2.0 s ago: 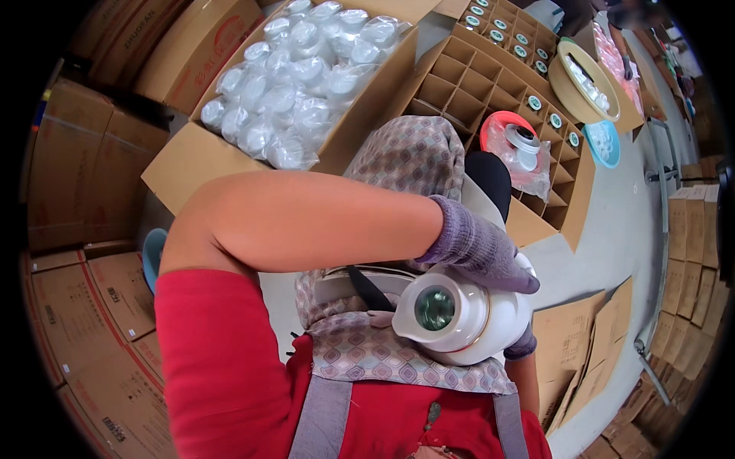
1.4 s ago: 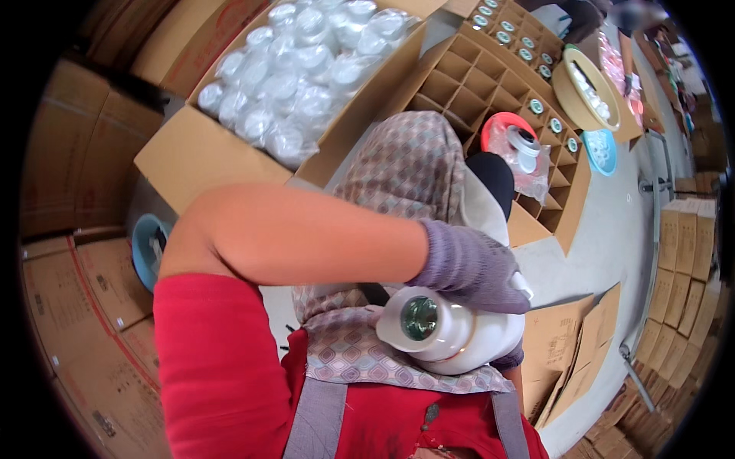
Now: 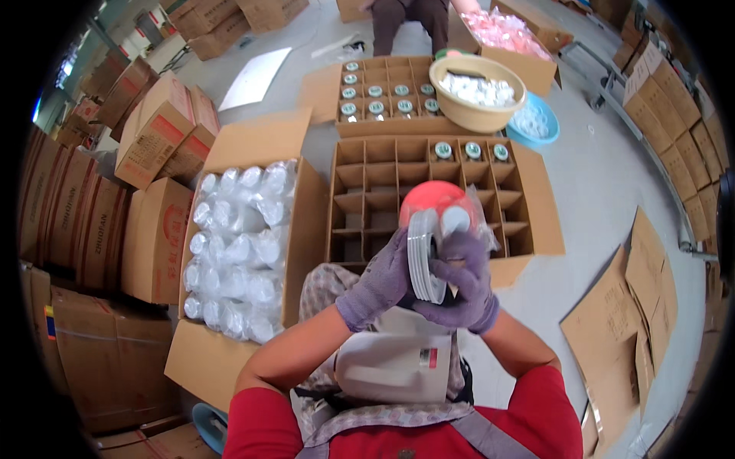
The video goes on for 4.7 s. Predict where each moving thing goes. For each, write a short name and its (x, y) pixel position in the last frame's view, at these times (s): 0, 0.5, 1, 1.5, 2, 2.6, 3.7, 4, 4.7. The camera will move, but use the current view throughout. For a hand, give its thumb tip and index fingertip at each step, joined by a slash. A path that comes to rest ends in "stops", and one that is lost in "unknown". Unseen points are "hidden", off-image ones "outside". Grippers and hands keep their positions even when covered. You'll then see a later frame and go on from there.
white thermos jug: (393, 366) (390, 381) (392, 392) (373, 405) (363, 394) (345, 379) (343, 385) (340, 340) (391, 376)
round gray thermos base with black center: (425, 257) (478, 352) (434, 412) (386, 440) (386, 392) (362, 372) (379, 370) (422, 326) (441, 342)
left hand: (426, 252)/(418, 221) (387, 395)/(387, 365) (388, 383)/(383, 361) (378, 364)/(384, 353) (359, 368)/(364, 353) (335, 351)/(341, 342) (335, 365)/(337, 351) (362, 387)/(352, 380) (420, 411)/(412, 397)
right hand: (426, 291)/(442, 246) (472, 379)/(493, 297) (437, 435)/(439, 373) (440, 434)/(394, 447) (407, 412)/(379, 356) (433, 406)/(370, 373) (439, 391)/(439, 367) (397, 291)/(369, 305) (415, 316)/(408, 291)

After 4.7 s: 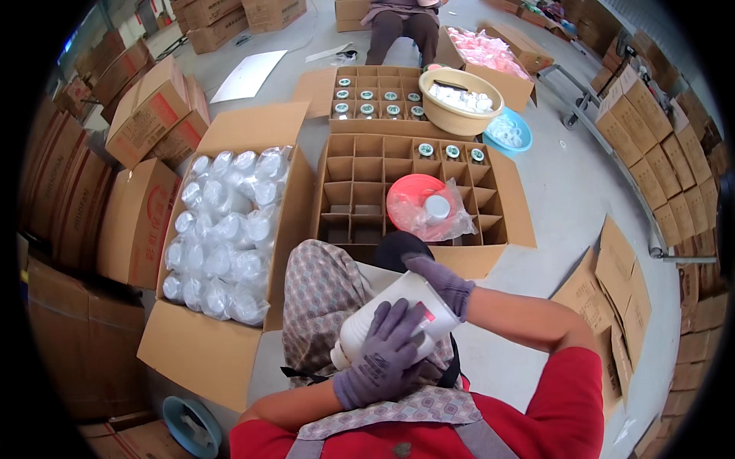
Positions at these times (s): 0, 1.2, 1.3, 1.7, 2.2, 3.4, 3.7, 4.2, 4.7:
white thermos jug: (393, 325) (362, 322) (365, 313) (355, 288) (352, 283) (356, 319) (360, 344) (358, 351) (354, 348)
round gray thermos base with black center: (436, 296) (378, 293) (383, 288) (367, 265) (359, 262) (376, 298) (393, 332) (396, 338) (389, 331)
clear plastic bag: (435, 218) (435, 218) (435, 218) (437, 212) (424, 206) stops
metal pronged wrench: hidden hidden hidden (405, 216) (419, 230) (439, 232) (415, 319) (404, 338) (408, 315)
left hand: (423, 361)/(415, 345) (347, 335)/(340, 322) (340, 325)/(334, 317) (325, 299)/(324, 291) (316, 286)/(318, 279) (321, 329)/(325, 297) (331, 334)/(346, 304) (333, 341)/(348, 314) (333, 354)/(330, 347)
right hand: (413, 268)/(403, 251) (383, 323)/(357, 270) (380, 263)/(368, 233) (439, 188)/(443, 181) (424, 233)/(416, 228) (439, 225)/(431, 227) (430, 314)/(409, 315) (424, 336)/(399, 331) (423, 323)/(416, 308)

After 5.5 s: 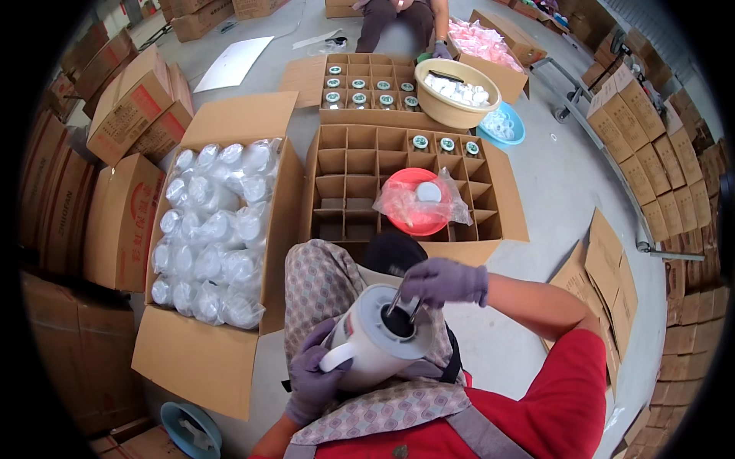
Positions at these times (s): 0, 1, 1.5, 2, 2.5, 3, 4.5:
white thermos jug: (373, 342) (342, 235) (331, 203) (335, 189) (370, 220) (354, 253) (323, 232)
gray cup lid: (428, 194) (428, 194) (428, 194) (428, 194) (428, 194) (428, 194) (411, 217)
metal pronged wrench: (404, 301) (420, 208) (420, 208) (420, 208) hidden hidden hidden
white thermos stopper: hidden hidden hidden (457, 76) (440, 209) (427, 250) hidden
left hand: (347, 357)/(340, 353) (304, 241)/(317, 237) (326, 194)/(338, 203) (321, 199)/(341, 203) (346, 252)/(360, 236) (345, 286)/(355, 287) (336, 279)/(339, 259)
right hand: (400, 286)/(404, 294) (431, 124)/(435, 115) (456, 111)/(452, 99) (451, 83)/(458, 72) (459, 211)/(436, 179) (450, 257)/(416, 217) (424, 243)/(413, 199)

